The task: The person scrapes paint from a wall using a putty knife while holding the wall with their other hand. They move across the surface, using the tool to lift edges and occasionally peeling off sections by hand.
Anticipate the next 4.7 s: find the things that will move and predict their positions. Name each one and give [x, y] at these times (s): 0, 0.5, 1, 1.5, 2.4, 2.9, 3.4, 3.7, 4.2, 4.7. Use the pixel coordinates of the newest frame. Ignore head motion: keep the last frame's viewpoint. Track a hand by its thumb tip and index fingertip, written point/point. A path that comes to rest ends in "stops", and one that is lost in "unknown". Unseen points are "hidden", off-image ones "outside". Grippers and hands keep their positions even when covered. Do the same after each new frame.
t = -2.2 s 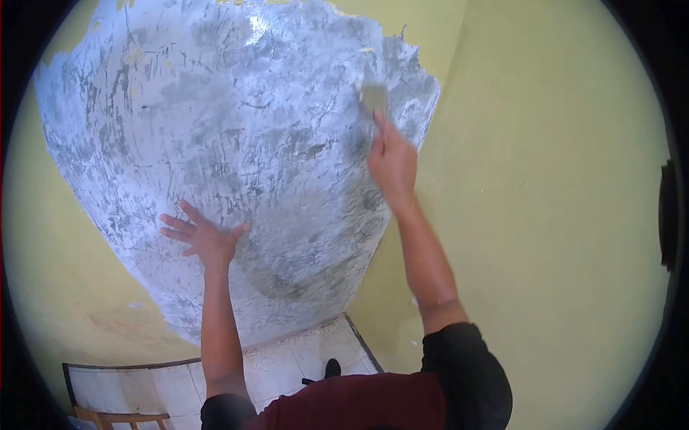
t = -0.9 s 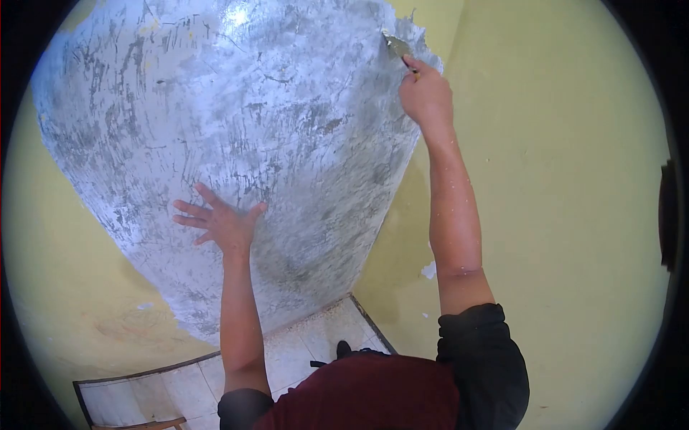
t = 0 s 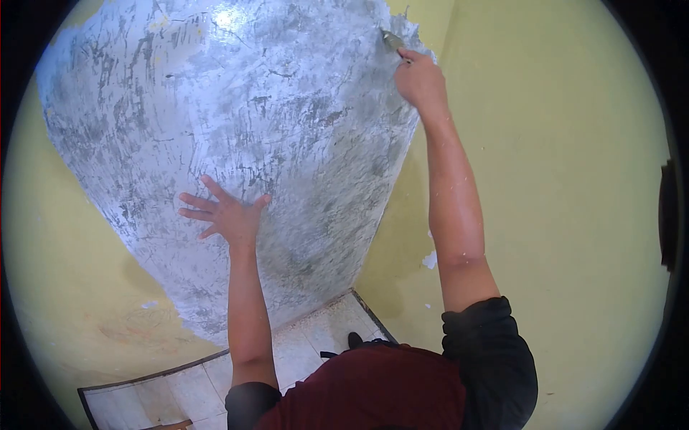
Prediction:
metal putty knife: [395, 45] [397, 50] [367, 185] [340, 167] [243, 110] [243, 85] [253, 116] [217, 122] [184, 97] [161, 77]
left hand: [269, 199]/[200, 178] [269, 199]/[200, 177] [264, 240]/[233, 211] [302, 425]/outside [95, 108]/[54, 88] [92, 110]/[51, 91] [93, 114]/[53, 98] [91, 114]/[52, 99] [75, 112]/[43, 99] [87, 117]/[52, 99]
right hand: [405, 62]/[400, 50] [405, 69]/[401, 56] [375, 204]/[370, 192] [399, 315]/[391, 311] [252, 143]/[245, 117] [249, 123]/[248, 98] [260, 150]/[260, 128] [230, 152]/[227, 130] [193, 124]/[195, 104] [173, 111]/[178, 89]

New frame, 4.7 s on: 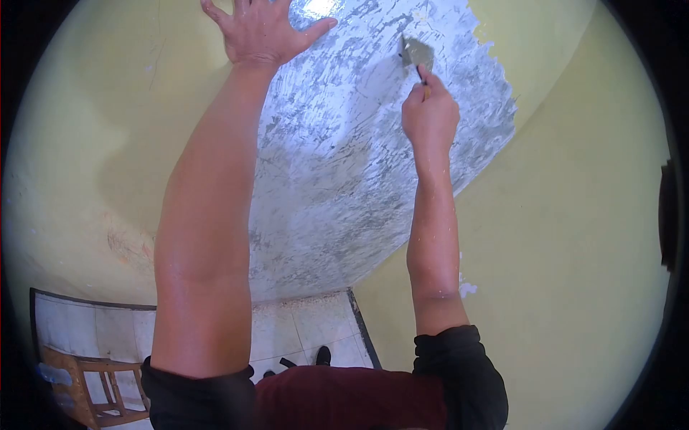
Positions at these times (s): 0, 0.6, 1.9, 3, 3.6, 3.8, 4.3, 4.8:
metal putty knife: [420, 60] [416, 72] [403, 42] [397, 41] [412, 34] [406, 44] [402, 56] [407, 53]
left hand: [326, 22]/outside [328, 23]/outside [297, 8]/outside [283, 3]/outside [290, 1]/outside [282, 1]/outside stops
right hand: [421, 91]/[421, 77] [414, 98]/[415, 82] [400, 72]/[403, 55] [396, 71]/[394, 55] [412, 59]/[411, 45] [408, 70]/[409, 52] [406, 80]/[405, 63] [406, 82]/[405, 67]

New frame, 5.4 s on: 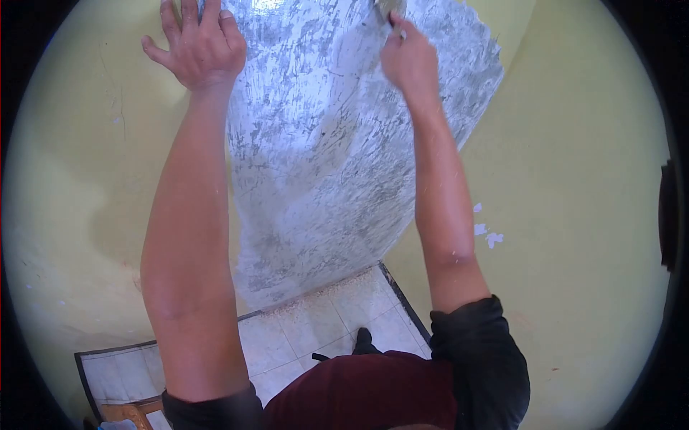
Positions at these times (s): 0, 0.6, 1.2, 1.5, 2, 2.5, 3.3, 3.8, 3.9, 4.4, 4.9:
metal putty knife: [391, 12] [377, 41] [389, 9] [360, 68] [347, 92] [375, 59] [342, 148] [356, 102] [347, 136] [343, 145] [359, 148]
right hand: [395, 36]/[391, 22] [385, 67]/[382, 51] [397, 26]/[392, 10] [370, 96]/[364, 77] [354, 130]/[350, 104] [375, 79]/[373, 60] [341, 175]/[343, 152] [351, 143]/[354, 120] [348, 161]/[349, 139] [346, 172]/[344, 150] [358, 175]/[359, 155]

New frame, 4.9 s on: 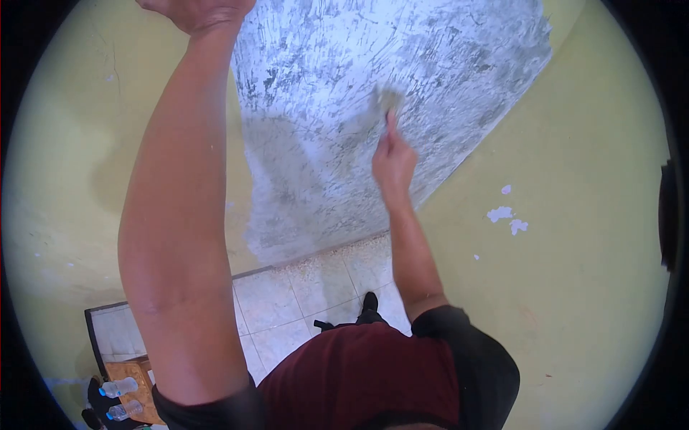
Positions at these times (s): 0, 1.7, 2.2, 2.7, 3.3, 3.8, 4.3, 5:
metal putty knife: [390, 106] [450, 352] [458, 360] [451, 372] [443, 386] [441, 396] [439, 406] [441, 366]
left hand: outside [284, 387]/[274, 385] [313, 398]/[294, 364] [359, 394]/[347, 374] unknown
right hand: [387, 137]/[390, 114] [449, 360]/[448, 354] [457, 365]/[456, 358] [435, 415]/[433, 410] [444, 392]/[440, 385] [433, 396]/[430, 389] [438, 411]/[435, 407] [439, 374]/[436, 367]

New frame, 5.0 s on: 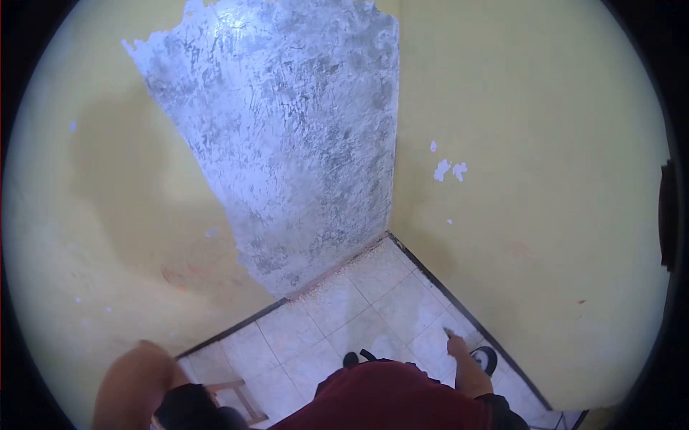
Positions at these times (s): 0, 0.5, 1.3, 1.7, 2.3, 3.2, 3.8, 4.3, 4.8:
metal putty knife: [450, 334] [426, 305] [384, 255] [341, 167] [225, 93] [222, 99] [223, 101] [220, 76] [222, 91]

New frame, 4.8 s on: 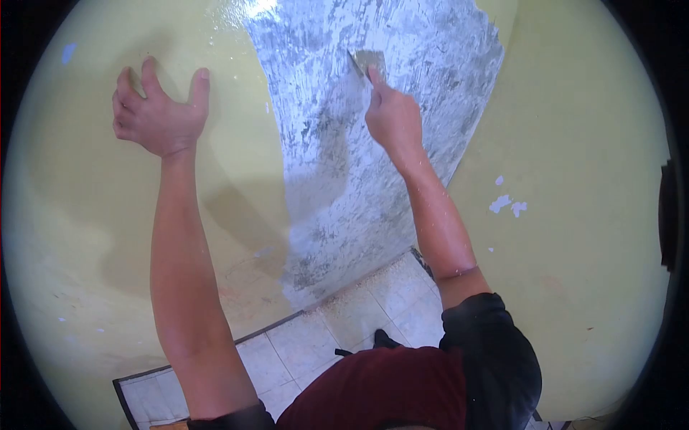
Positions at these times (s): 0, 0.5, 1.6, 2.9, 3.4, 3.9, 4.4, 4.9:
metal putty knife: [370, 68] [400, 5] [441, 9] [438, 253] [406, 144] [381, 140] [362, 149] [357, 165]
left hand: [203, 70]/[155, 56] [201, 69]/[153, 55] [205, 69]/[154, 55] [181, 32]/[127, 29] outside outside outside outside
right hand: [377, 88]/[372, 67] [402, 25]/[397, 10] [438, 32]/[435, 12] [438, 259]/[441, 242] [406, 165]/[403, 145] [381, 160]/[381, 135] [364, 178]/[359, 151] [357, 183]/[354, 157]

